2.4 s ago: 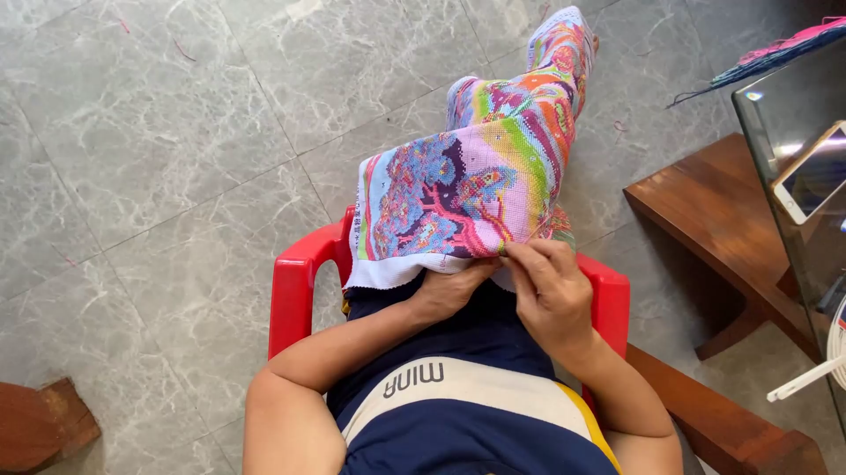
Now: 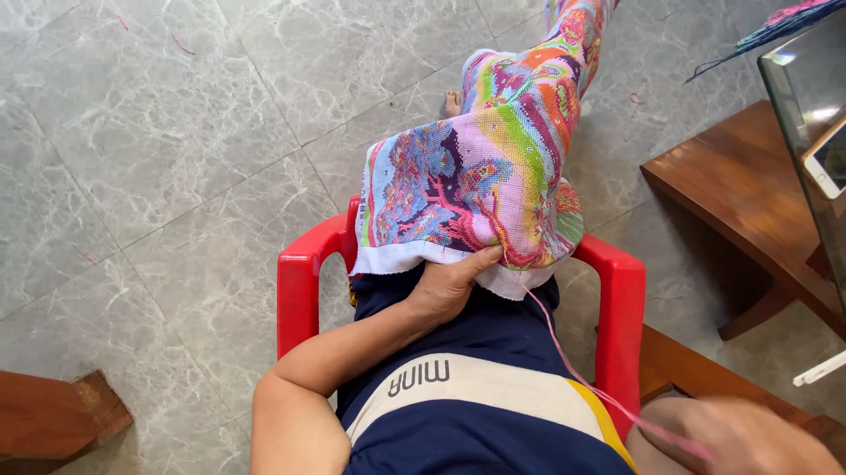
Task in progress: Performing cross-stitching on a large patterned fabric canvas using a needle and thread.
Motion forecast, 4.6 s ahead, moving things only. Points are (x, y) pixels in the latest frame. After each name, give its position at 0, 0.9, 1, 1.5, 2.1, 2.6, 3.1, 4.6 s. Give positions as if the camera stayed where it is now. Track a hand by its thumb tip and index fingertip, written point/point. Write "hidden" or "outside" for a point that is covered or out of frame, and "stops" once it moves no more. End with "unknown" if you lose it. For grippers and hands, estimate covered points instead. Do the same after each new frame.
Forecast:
needle with pink thread: (640, 422) (516, 253) (516, 253) (518, 252) (521, 249) (519, 250) (517, 252) (753, 264)
left hand: (500, 247)/(495, 213) (500, 249)/(496, 222) (501, 250)/(497, 223) (499, 248)/(495, 222) (508, 247)/(500, 219) (507, 247)/(502, 220) (510, 259)/(503, 235) (505, 257)/(494, 218)
right hand: (681, 403)/(667, 401) (526, 259)/(519, 253) (527, 259)/(521, 254) (531, 257)/(523, 254) (527, 251)/(520, 249) (525, 250)/(520, 248) (521, 255)/(520, 248) outside/(759, 308)

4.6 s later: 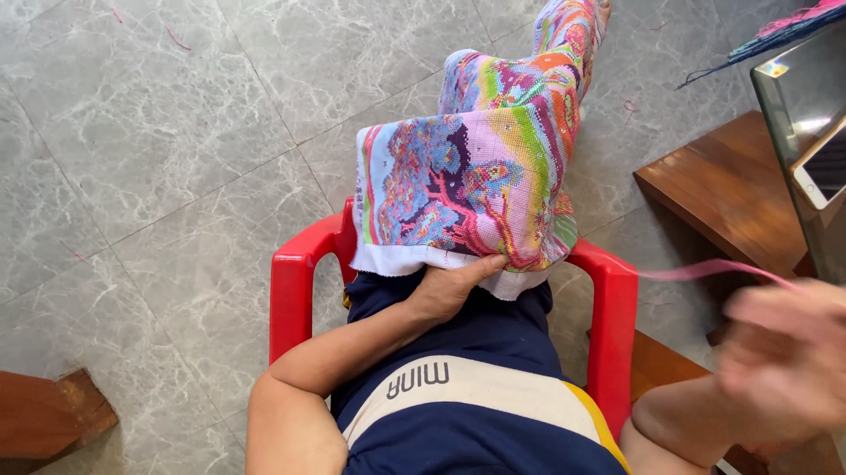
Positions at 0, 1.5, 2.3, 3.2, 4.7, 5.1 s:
needle with pink thread: (747, 270) (517, 258) (518, 256) (513, 254) (591, 338) (515, 255)
left hand: (502, 259)/(491, 220) (499, 251)/(493, 224) (508, 254)/(502, 229) (504, 246)/(500, 219) (492, 256)/(493, 223) (505, 263)/(508, 230)
right hand: (837, 362)/(753, 314) (527, 261)/(521, 258) (526, 255)/(523, 255) (516, 256)/(513, 254) (562, 306)/(553, 301) (525, 261)/(518, 254)

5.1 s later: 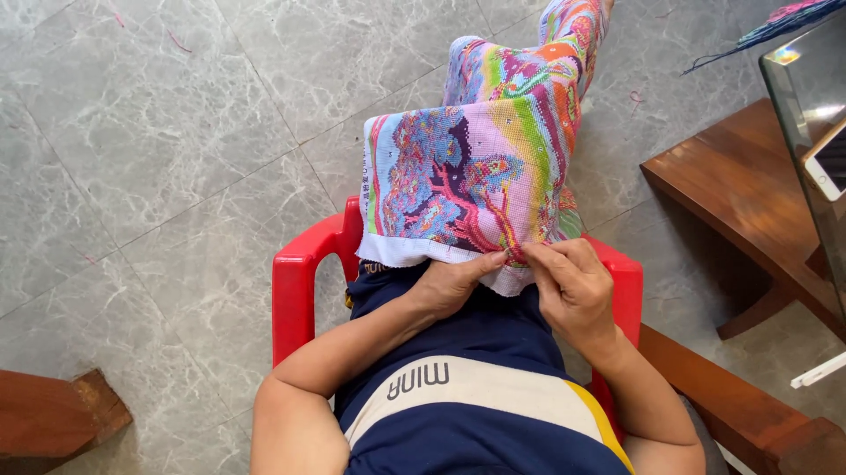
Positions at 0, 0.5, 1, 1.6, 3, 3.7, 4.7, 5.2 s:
needle with pink thread: (521, 248) (532, 270) (521, 251) (522, 249) (524, 244) (514, 246) (535, 244) (520, 241)
right hand: (531, 254)/(524, 247) (534, 280)/(529, 280) (528, 254)/(520, 251) (529, 251)/(523, 249) (532, 244)/(543, 244) (520, 244)/(520, 242) (546, 247)/(535, 244) (528, 249)/(518, 243)

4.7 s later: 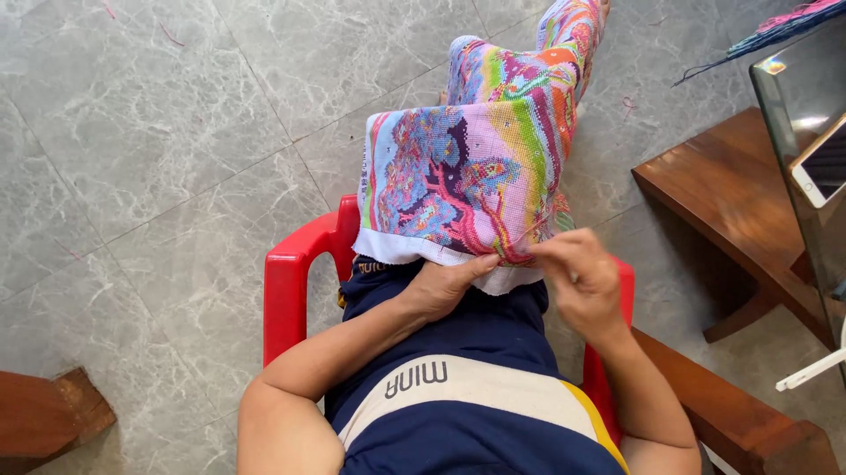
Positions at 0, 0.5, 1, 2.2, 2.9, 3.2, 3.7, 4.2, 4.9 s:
needle with pink thread: (531, 248) (516, 245) (516, 247) (511, 244) (518, 247) (519, 252) (628, 419) (524, 250) (522, 250)
left hand: (499, 255)/(501, 223) (498, 258)/(499, 224) (499, 260)/(499, 224) (504, 247)/(505, 231) (520, 263)/(519, 234) (525, 267)/(523, 237) (510, 265)/(510, 231) stops
right hand: (542, 251)/(531, 248) (524, 253)/(514, 247) (530, 253)/(515, 248) (521, 252)/(511, 250) (533, 257)/(520, 248) (521, 257)/(518, 251) (602, 330)/(587, 330) (534, 257)/(526, 252) (534, 257)/(525, 253)

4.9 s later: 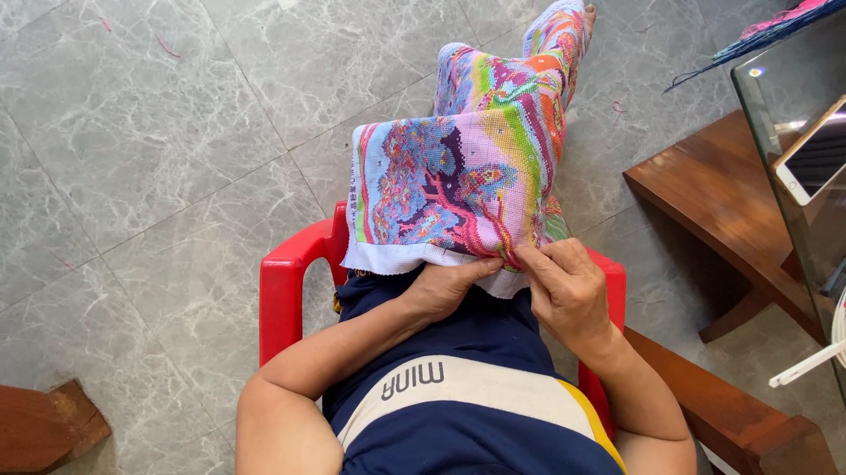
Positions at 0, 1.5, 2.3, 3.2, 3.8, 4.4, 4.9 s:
left hand: (508, 262)/(506, 226) (509, 244)/(507, 230) (521, 265)/(522, 243) (511, 256)/(514, 227) (508, 256)/(510, 228) (506, 255)/(506, 230) (508, 242)/(501, 221)

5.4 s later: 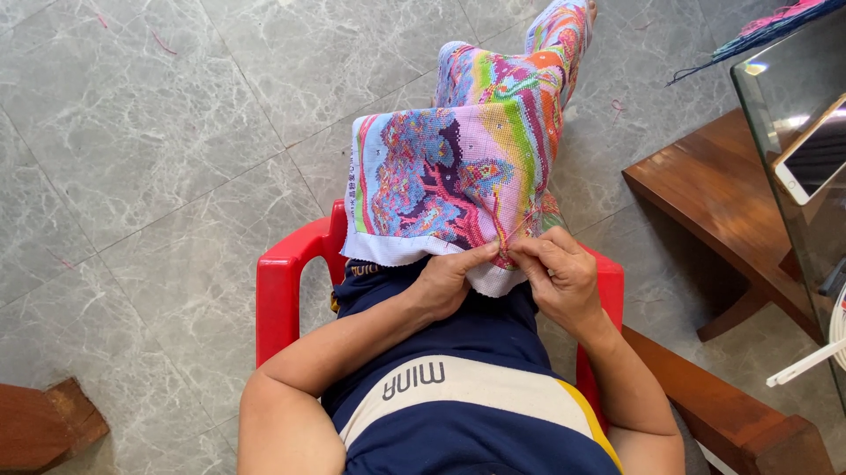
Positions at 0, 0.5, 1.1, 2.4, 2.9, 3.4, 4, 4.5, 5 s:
colorful patterned cross-stitch canvas: (471, 154) (469, 156) (468, 160) (469, 157) (470, 163) (472, 157) (466, 138) (420, 161) (468, 170)
needle with pink thread: (508, 248) (520, 242) (509, 244) (513, 256) (516, 253) (522, 248) (497, 177) (438, 246) (528, 245)
left hand: (499, 247)/(503, 230) (508, 256)/(508, 226) (514, 260)/(510, 233) (511, 264)/(511, 228) (509, 262)/(511, 235) (517, 237)/(525, 235) (490, 169)/(493, 153) (431, 277)/(442, 254) (515, 227)/(528, 229)
right hand: (512, 248)/(509, 248) (522, 247)/(520, 242) (513, 255)/(507, 247) (527, 258)/(520, 253) (526, 255)/(523, 253) (530, 248)/(528, 247) (506, 184)/(503, 175) (459, 258)/(442, 243) (531, 246)/(537, 245)

